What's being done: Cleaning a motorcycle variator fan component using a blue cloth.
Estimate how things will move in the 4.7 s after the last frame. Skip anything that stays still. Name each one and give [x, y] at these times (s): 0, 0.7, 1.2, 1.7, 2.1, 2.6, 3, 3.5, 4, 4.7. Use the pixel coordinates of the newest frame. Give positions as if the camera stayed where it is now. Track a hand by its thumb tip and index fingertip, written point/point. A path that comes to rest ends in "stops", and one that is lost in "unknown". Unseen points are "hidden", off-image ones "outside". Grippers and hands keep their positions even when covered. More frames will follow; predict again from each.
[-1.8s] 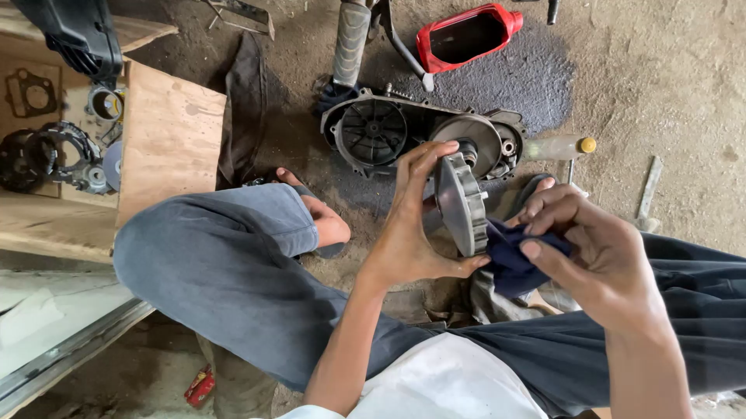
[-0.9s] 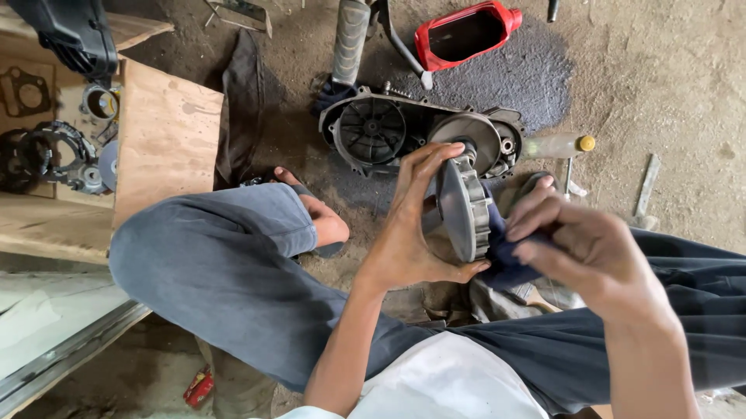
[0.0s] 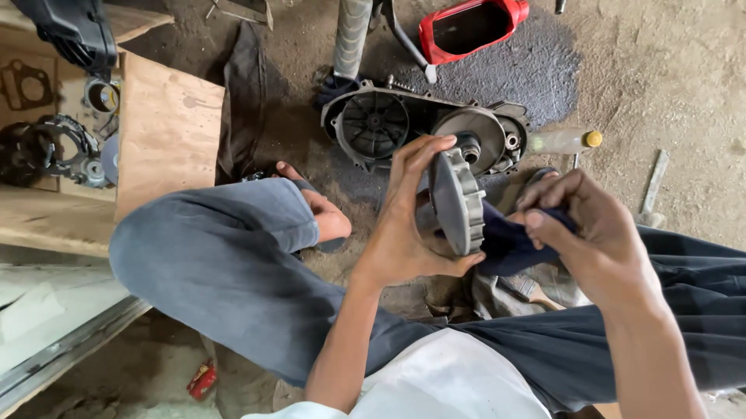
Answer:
dark blue cloth: [515, 242] [499, 252] [508, 243] [501, 233] [518, 255] [495, 257] [510, 226] [502, 249] [500, 258] [492, 239]
left hand: [476, 256]/[449, 141] [478, 262]/[462, 150] [484, 260]/[450, 144] [475, 253]/[450, 145] [480, 260]/[448, 146] [478, 255]/[441, 145] [481, 253]/[444, 144] [484, 264]/[455, 152] [479, 253]/[447, 145] [479, 253]/[449, 147]
right hand: [527, 219]/[547, 214] [493, 251]/[508, 246] [526, 216]/[547, 214] [486, 237]/[502, 219] [530, 227]/[549, 203] [481, 261]/[485, 237] [513, 227]/[512, 224] [490, 254]/[493, 240] [513, 236]/[527, 225] [496, 223]/[508, 210]

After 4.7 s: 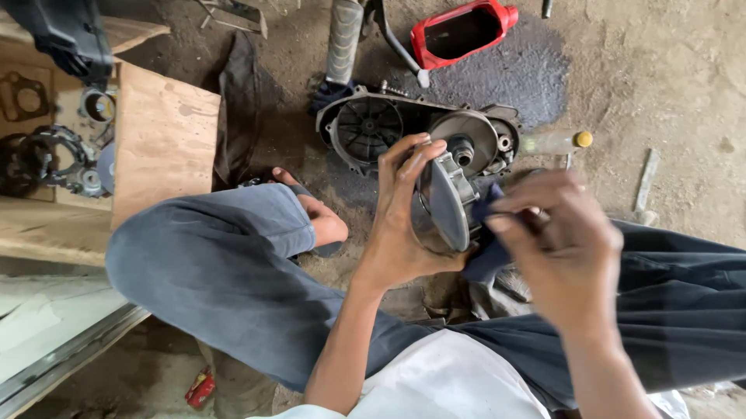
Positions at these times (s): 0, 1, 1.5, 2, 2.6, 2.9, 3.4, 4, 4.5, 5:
dark blue cloth: [487, 236] [478, 253] [512, 248] [489, 257] [515, 245] [528, 245] [516, 230] [498, 222] [496, 203] [509, 249]
left hand: [475, 251]/[441, 147] [476, 243]/[443, 148] [476, 250]/[433, 151] [473, 239]/[421, 137] [475, 254]/[444, 145] [480, 260]/[450, 147] [474, 253]/[448, 144] [475, 254]/[444, 144] [477, 268]/[451, 154] [466, 242]/[422, 135]
right hand: [490, 220]/[501, 207] [478, 224]/[493, 211] [567, 198]/[573, 190] [478, 233]/[481, 218] [521, 224]/[529, 207] [487, 243]/[486, 223] [496, 231]/[504, 218] [488, 238]/[483, 217] [497, 245]/[487, 234] [502, 237]/[505, 224]

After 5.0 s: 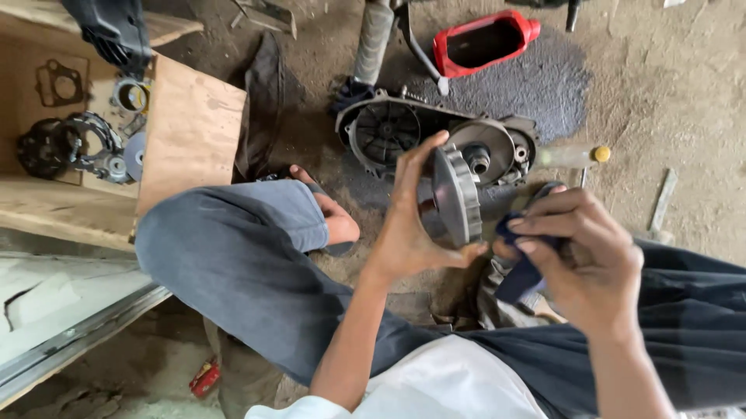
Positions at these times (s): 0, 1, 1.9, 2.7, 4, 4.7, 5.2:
round metal variator fan: [457, 196] [464, 197] [470, 187] [459, 196] stops
dark blue cloth: [522, 254] [506, 249] [498, 248] [496, 249] [510, 242] [500, 252] [526, 222]
left hand: [480, 245]/[444, 137] [484, 255]/[454, 147] [479, 249]/[448, 138] [483, 247]/[445, 141] [496, 265]/[456, 142] [487, 253]/[452, 142] [484, 253]/[450, 139]
right hand: [516, 241]/[520, 229] [508, 229]/[518, 219] [495, 254]/[519, 265] [486, 252]/[503, 234] [494, 236]/[513, 223] [491, 238]/[501, 224] [541, 220]/[554, 205]

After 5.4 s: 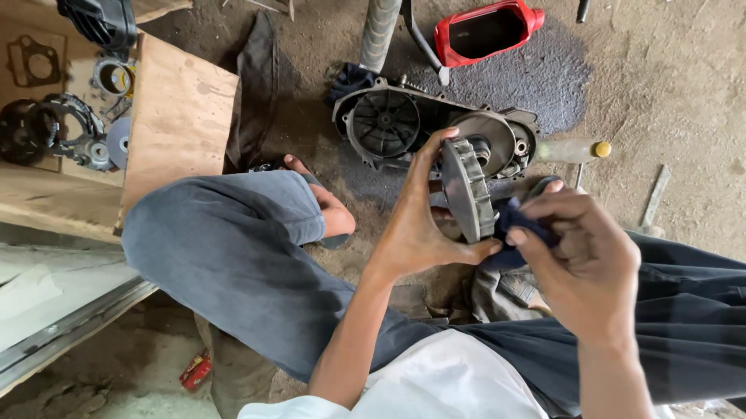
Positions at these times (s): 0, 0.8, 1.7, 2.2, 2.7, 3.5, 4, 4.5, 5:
dark blue cloth: [513, 235] [503, 240] [499, 233] [504, 229] [504, 234] [489, 243] [516, 228] [506, 240] [506, 232]
right hand: [513, 237]/[532, 208] [510, 208]/[536, 200] [500, 211]/[529, 202] [489, 223]/[504, 199] [514, 206]/[537, 194] [489, 229]/[515, 218] [543, 195]/[570, 181] [492, 230]/[498, 213] [503, 219]/[523, 209]

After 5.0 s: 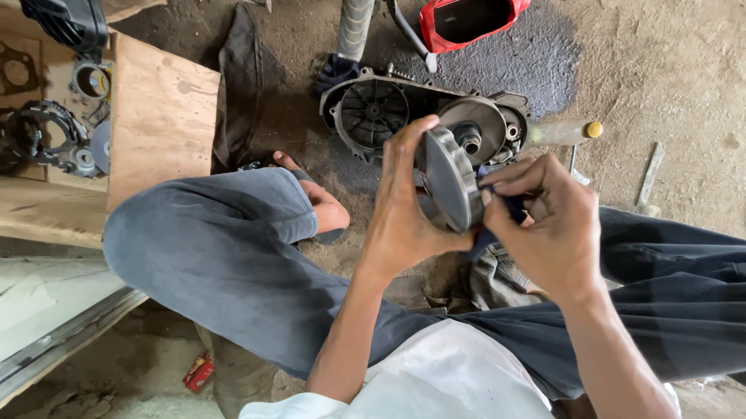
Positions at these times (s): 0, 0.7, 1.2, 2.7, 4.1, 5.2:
round metal variator fan: [451, 179] [448, 179] [457, 190] [466, 195] [463, 201] [471, 198]
dark blue cloth: [495, 221] [497, 235] [499, 249] [511, 230] [509, 231] [513, 224]
left hand: [469, 233]/[433, 121] [475, 233]/[435, 120] [473, 248]/[454, 135] [480, 239]/[463, 136] [474, 256]/[466, 142] [482, 255]/[468, 140]
right hand: [493, 207]/[511, 197] [485, 218]/[498, 206] [486, 237]/[491, 221] [496, 227]/[513, 213] [489, 225]/[497, 203] [491, 215]/[508, 202]

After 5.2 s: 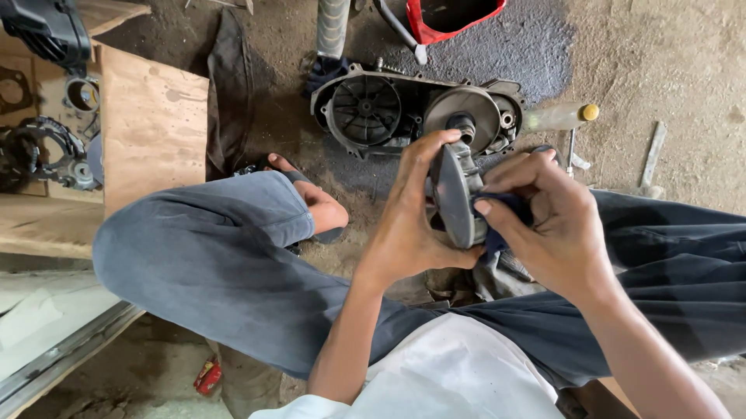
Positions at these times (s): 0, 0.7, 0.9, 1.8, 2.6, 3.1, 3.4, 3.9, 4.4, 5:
round metal variator fan: [460, 194] [457, 190] [458, 192] [433, 178] [457, 178] [448, 179] [452, 184] [448, 184] stops
dark blue cloth: [504, 219] [495, 226] [499, 227] [495, 222] [478, 226] [511, 247] [508, 243] [495, 234] [476, 244] [492, 239]
left hand: [475, 251]/[454, 136] [471, 248]/[452, 131] [479, 244]/[451, 130] [456, 249]/[420, 117] [459, 213]/[433, 109] [472, 238]/[437, 125] [479, 239]/[444, 128] [475, 235]/[437, 128] stops
right hand: [482, 211]/[497, 197] [479, 202]/[502, 194] [501, 177]/[528, 174] [503, 233]/[518, 187] [483, 228]/[495, 223] [554, 222]/[569, 209] [485, 233]/[499, 224] [506, 196]/[520, 190] [477, 219]/[491, 206] [474, 218]/[482, 207]

